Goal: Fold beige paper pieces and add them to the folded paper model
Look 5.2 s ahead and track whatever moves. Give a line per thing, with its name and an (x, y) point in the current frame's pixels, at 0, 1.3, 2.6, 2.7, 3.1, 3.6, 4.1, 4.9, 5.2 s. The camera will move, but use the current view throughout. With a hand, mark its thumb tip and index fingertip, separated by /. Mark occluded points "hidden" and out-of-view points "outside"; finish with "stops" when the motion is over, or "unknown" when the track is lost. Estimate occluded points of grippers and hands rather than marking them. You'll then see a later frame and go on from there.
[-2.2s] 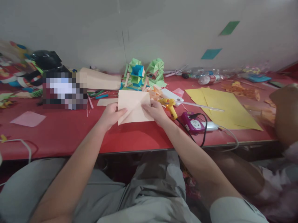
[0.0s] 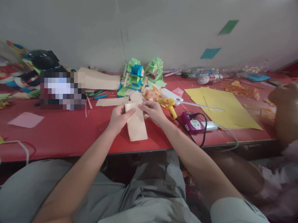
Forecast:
beige paper piece: (136, 122) (135, 122) (136, 122) (136, 122) (136, 122) (135, 122) (135, 122) (137, 117) (137, 116)
left hand: (137, 108)/(134, 107) (136, 109)/(133, 107) (132, 106)/(132, 106) (132, 106)/(132, 106) (133, 106)/(132, 105) (132, 105)/(131, 106) (131, 104)/(129, 107) (134, 108)/(133, 110) (136, 109)/(134, 111)
right hand: (138, 104)/(140, 109) (139, 104)/(139, 110) (138, 104)/(139, 109) (138, 104)/(139, 109) (138, 104)/(139, 109) (138, 103)/(139, 110) (138, 103)/(141, 111) (141, 100)/(143, 107) (143, 99)/(145, 107)

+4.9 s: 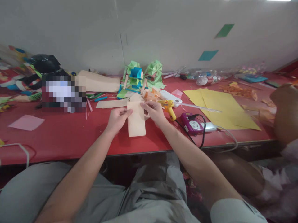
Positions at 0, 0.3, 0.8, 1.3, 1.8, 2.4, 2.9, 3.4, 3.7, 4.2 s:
beige paper piece: (136, 119) (137, 118) (138, 114) (139, 113) stops
right hand: (141, 102)/(143, 109) (143, 101)/(144, 109) (147, 98)/(147, 105) (147, 98)/(147, 105) (149, 96)/(147, 102) stops

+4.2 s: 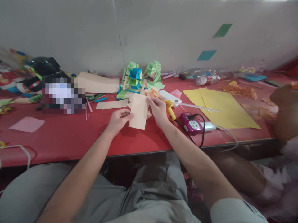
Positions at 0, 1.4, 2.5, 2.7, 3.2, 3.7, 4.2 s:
beige paper piece: (139, 112) (139, 112) (142, 109) (140, 109) (135, 114) (133, 121) (133, 125)
right hand: (148, 97)/(147, 102) (148, 97)/(147, 103) (151, 95)/(151, 102) (150, 95)/(150, 102) (140, 103)/(141, 101) (136, 109)/(139, 112) (135, 113)/(136, 114)

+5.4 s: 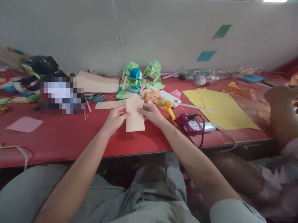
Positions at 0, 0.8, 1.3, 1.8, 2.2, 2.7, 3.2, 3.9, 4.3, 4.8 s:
beige paper piece: (135, 115) (134, 119) (133, 118) (134, 116) (134, 116) (136, 121) (136, 123) (136, 121) (136, 122) (133, 124)
left hand: (133, 113)/(132, 109) (130, 111)/(130, 108) (133, 113)/(127, 105) (132, 112)/(131, 108) (129, 111)/(130, 109) (135, 114)/(134, 113) (135, 116)/(135, 115) (135, 115)/(134, 114) (135, 114)/(134, 112) (133, 112)/(131, 114)
right hand: (136, 110)/(136, 110) (137, 110)/(134, 108) (138, 110)/(134, 107) (135, 112)/(136, 107) (136, 111)/(136, 107) (133, 112)/(135, 113) (133, 112)/(135, 114) (134, 111)/(135, 112) (134, 111)/(136, 115) (133, 112)/(135, 117)

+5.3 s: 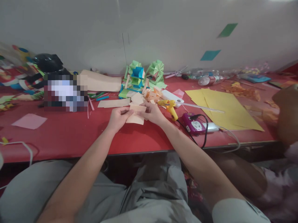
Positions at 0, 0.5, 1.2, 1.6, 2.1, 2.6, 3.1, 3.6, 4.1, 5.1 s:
left hand: (136, 112)/(134, 111) (134, 111)/(133, 107) (134, 109)/(134, 108) (134, 109)/(133, 111) (134, 109)/(132, 111) (131, 108)/(131, 108) (130, 108)/(130, 109) (133, 108)/(133, 109) (133, 108)/(134, 111) (139, 113)/(137, 116)
right hand: (137, 113)/(139, 109) (137, 115)/(140, 111) (137, 109)/(141, 116) (136, 111)/(143, 118) (135, 111)/(139, 118) (139, 108)/(137, 110) (140, 108)/(136, 108) (138, 108)/(136, 109) (141, 106)/(139, 107) (140, 106)/(141, 112)

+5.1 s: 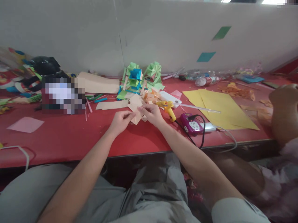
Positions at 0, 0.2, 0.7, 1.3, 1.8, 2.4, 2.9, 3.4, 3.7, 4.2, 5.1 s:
beige paper piece: (136, 117) (134, 118) (134, 112) (130, 107) (132, 107) (136, 117) (135, 120) (136, 119) (135, 121) (131, 118) (131, 109)
left hand: (136, 114)/(135, 118) (135, 114)/(133, 120) (137, 119)/(136, 106) (130, 107)/(130, 108) (130, 110)/(126, 105) (137, 118)/(132, 105) (134, 115)/(132, 114) (133, 114)/(132, 108) (134, 113)/(133, 109) (129, 108)/(129, 107) (132, 115)/(131, 107)
right hand: (137, 107)/(139, 113) (136, 109)/(136, 112) (136, 108)/(136, 104) (138, 108)/(137, 100) (140, 105)/(139, 106) (139, 106)/(141, 103) (138, 108)/(138, 107) (133, 115)/(131, 114) (133, 114)/(131, 113) (132, 122)/(131, 116) (142, 111)/(139, 108)

